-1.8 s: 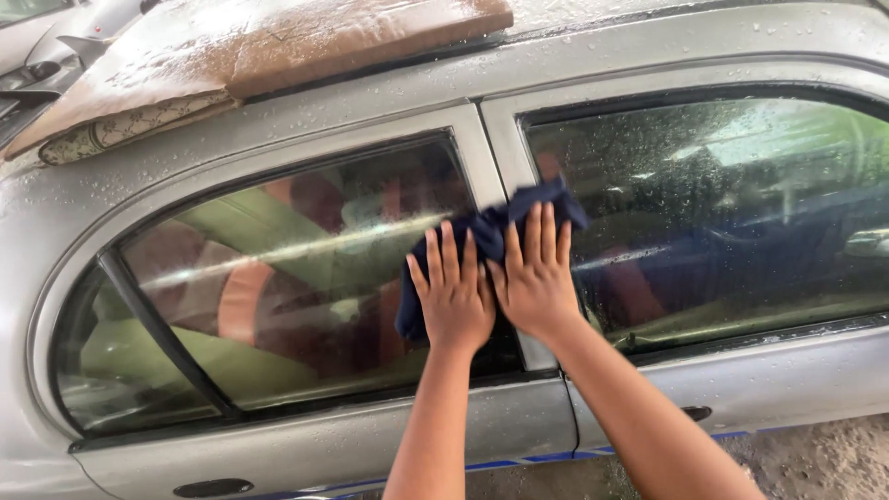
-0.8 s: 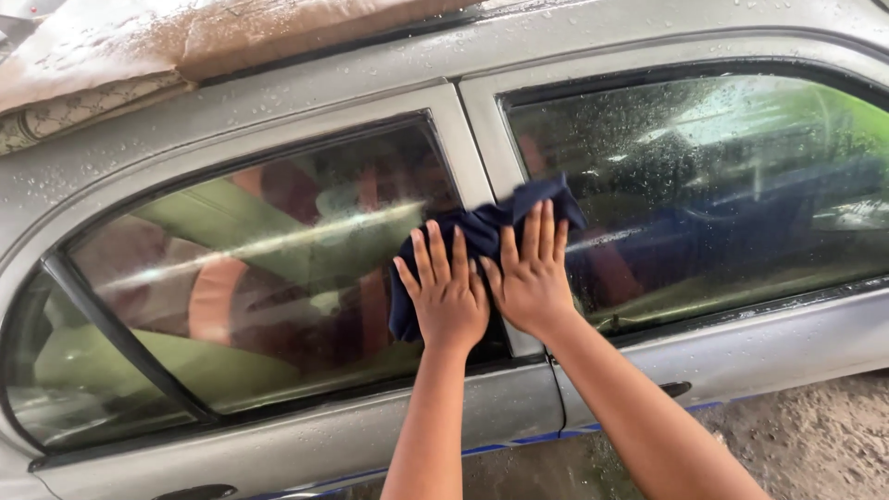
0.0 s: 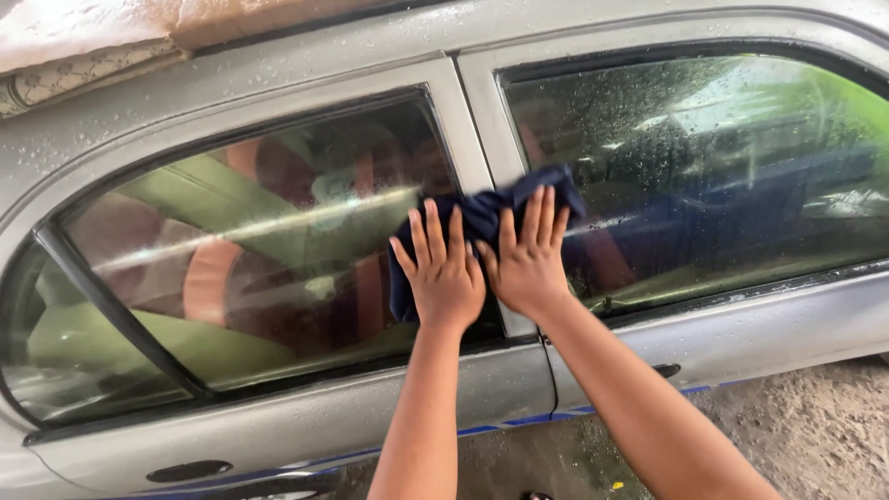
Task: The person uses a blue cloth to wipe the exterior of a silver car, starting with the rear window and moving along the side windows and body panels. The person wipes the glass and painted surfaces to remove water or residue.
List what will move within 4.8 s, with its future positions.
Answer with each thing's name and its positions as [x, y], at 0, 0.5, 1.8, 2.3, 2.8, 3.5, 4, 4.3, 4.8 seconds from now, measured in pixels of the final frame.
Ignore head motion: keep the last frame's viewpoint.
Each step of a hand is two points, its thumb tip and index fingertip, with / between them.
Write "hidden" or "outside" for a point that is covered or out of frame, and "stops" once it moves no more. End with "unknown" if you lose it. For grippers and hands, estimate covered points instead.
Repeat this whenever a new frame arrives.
dark blue cloth: [482, 225] [482, 215] [503, 283] [500, 280] [511, 315] [485, 252] [467, 191] [451, 146] [457, 166]
left hand: [465, 248]/[457, 207] [463, 242]/[456, 201] [491, 298]/[488, 266] [487, 294]/[484, 263] [498, 329]/[499, 302] [476, 267]/[469, 232] [456, 209]/[448, 166] [439, 168]/[425, 120] [447, 190]/[434, 142]
right hand: [476, 244]/[507, 206] [478, 239]/[505, 190] [501, 305]/[534, 266] [499, 299]/[532, 261] [508, 337]/[547, 298] [488, 269]/[516, 230] [468, 218]/[493, 173] [450, 176]/[476, 118] [459, 194]/[485, 144]

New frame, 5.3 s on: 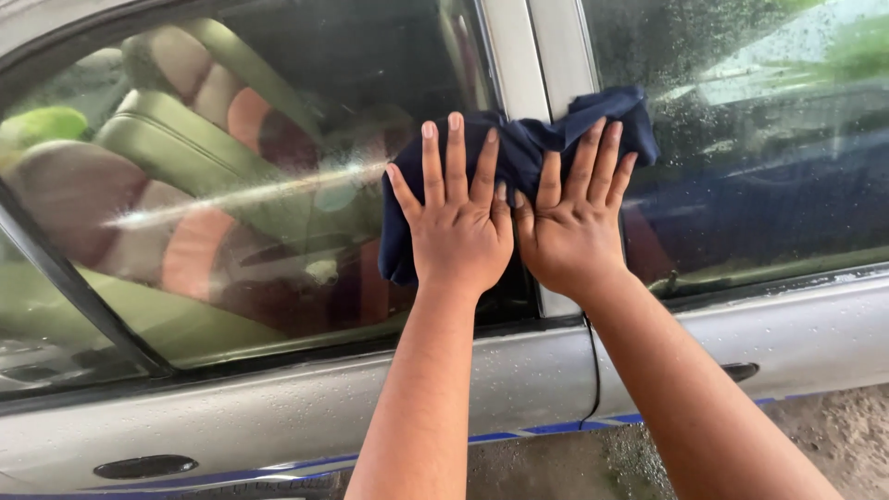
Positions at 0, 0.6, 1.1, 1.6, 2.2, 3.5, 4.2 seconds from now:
dark blue cloth: [518, 164] [536, 240] [544, 287] [532, 192] outside [650, 11] outside
left hand: [504, 189]/[493, 129] [517, 262]/[518, 215] [525, 307]/[528, 269] [514, 217]/[518, 161] [485, 16]/outside [650, 22]/outside outside
right hand: [519, 196]/[551, 150] [529, 266]/[570, 217] [533, 317]/[575, 271] [527, 231]/[566, 176] [502, 35]/outside [652, 52]/outside [718, 18]/outside

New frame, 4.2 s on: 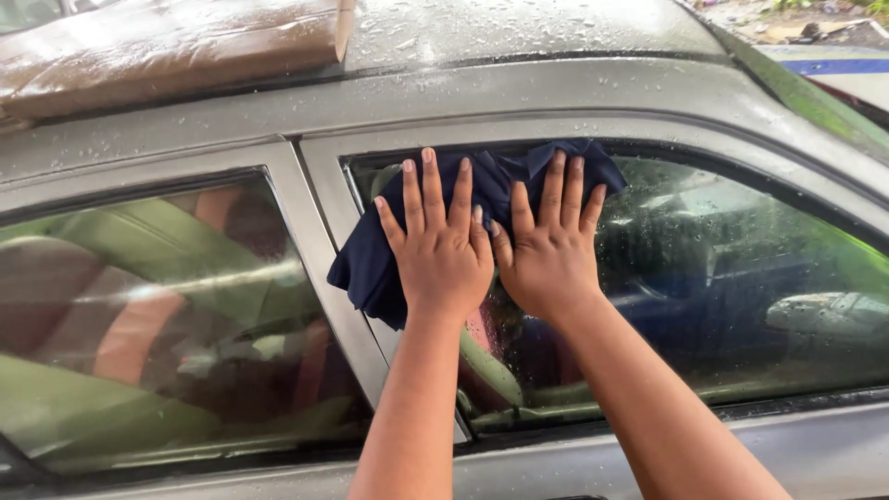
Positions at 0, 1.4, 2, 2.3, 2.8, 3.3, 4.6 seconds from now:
dark blue cloth: [478, 206] [638, 265] [629, 279] [598, 200] [655, 292] [662, 243] [760, 290]
left hand: [475, 211]/[467, 161] [639, 287]/[650, 240] [620, 300]/[598, 254] [594, 221]/[572, 163] [662, 308]/[658, 263] [669, 262]/[655, 206] [771, 306]/[784, 248]
right hand: [490, 225]/[519, 177] [653, 276]/[718, 230] [651, 303]/[702, 260] [611, 224]/[667, 189] [660, 311]/[723, 288] [672, 275]/[717, 236] [761, 330]/[792, 292]

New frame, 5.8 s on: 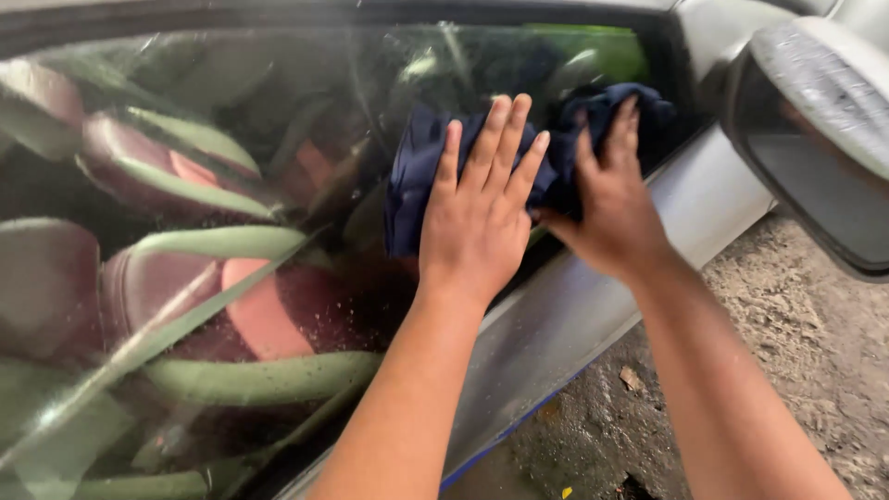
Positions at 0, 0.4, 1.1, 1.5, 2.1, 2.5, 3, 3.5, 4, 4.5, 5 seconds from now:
dark blue cloth: [535, 164] [471, 220] [261, 159] [79, 187] outside outside outside [103, 432] [218, 440] [204, 457] outside
left hand: [522, 205]/[549, 130] [447, 266]/[438, 205] [244, 204]/[209, 111] [71, 231]/outside outside outside outside [109, 474]/[38, 445] [218, 471]/[166, 447] [192, 482]/[85, 482] outside
right hand: [534, 213]/[579, 109] [495, 234]/[547, 143] [290, 203]/[303, 99] [134, 216]/[95, 96] outside outside [39, 395]/outside [142, 440]/[109, 373] [237, 466]/[221, 390] [225, 483]/[239, 371] outside

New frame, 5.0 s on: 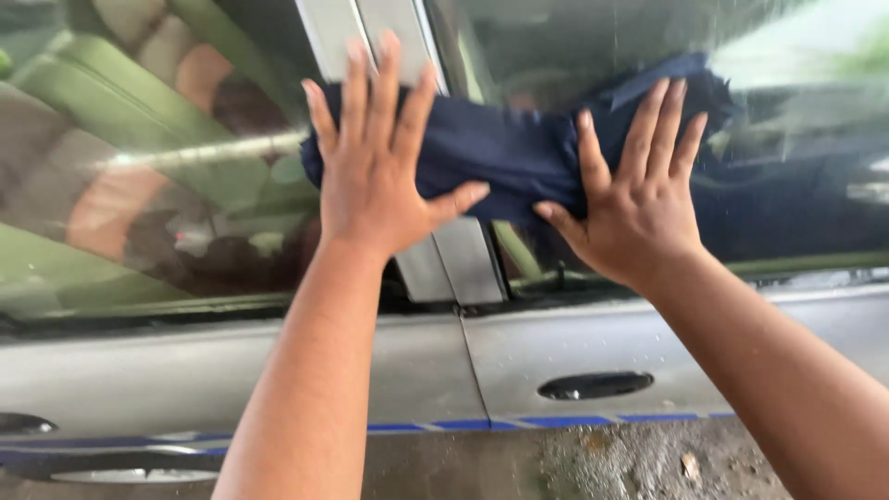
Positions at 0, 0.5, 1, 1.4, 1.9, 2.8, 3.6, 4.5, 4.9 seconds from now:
dark blue cloth: [514, 150] outside outside outside outside outside [293, 38] [311, 76] [349, 165]
left hand: [487, 186]/[432, 65] [357, 21]/outside outside outside outside [266, 28]/outside [284, 69]/outside [304, 113]/[244, 35] [336, 193]/[298, 121]
right hand: [536, 208]/[583, 110] [434, 16]/outside outside [278, 46]/outside outside [282, 15]/outside [310, 90]/outside [327, 125]/[335, 28] [362, 211]/[381, 145]

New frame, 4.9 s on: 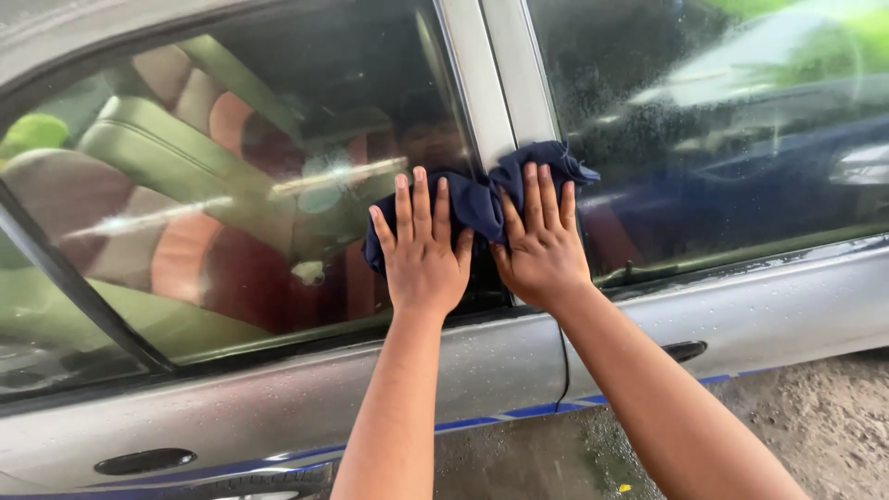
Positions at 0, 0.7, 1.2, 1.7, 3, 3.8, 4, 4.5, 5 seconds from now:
dark blue cloth: [479, 206] [485, 219] [494, 260] [479, 191] [493, 256] [373, 311] [442, 303] [373, 322] [304, 332]
left hand: [470, 228]/[443, 177] [471, 235]/[440, 189] [478, 269]/[451, 225] [465, 209]/[433, 162] [470, 267]/[428, 235] [365, 316]/[304, 295] [435, 315]/[380, 289] [362, 334]/[285, 323] [296, 343]/[213, 332]
right hand: [491, 241]/[500, 187] [490, 244]/[509, 193] [498, 286]/[524, 236] [483, 227]/[498, 168] [500, 282]/[520, 224] [400, 363]/[402, 310] [447, 357]/[470, 294] [389, 365]/[400, 312] [305, 380]/[325, 322]

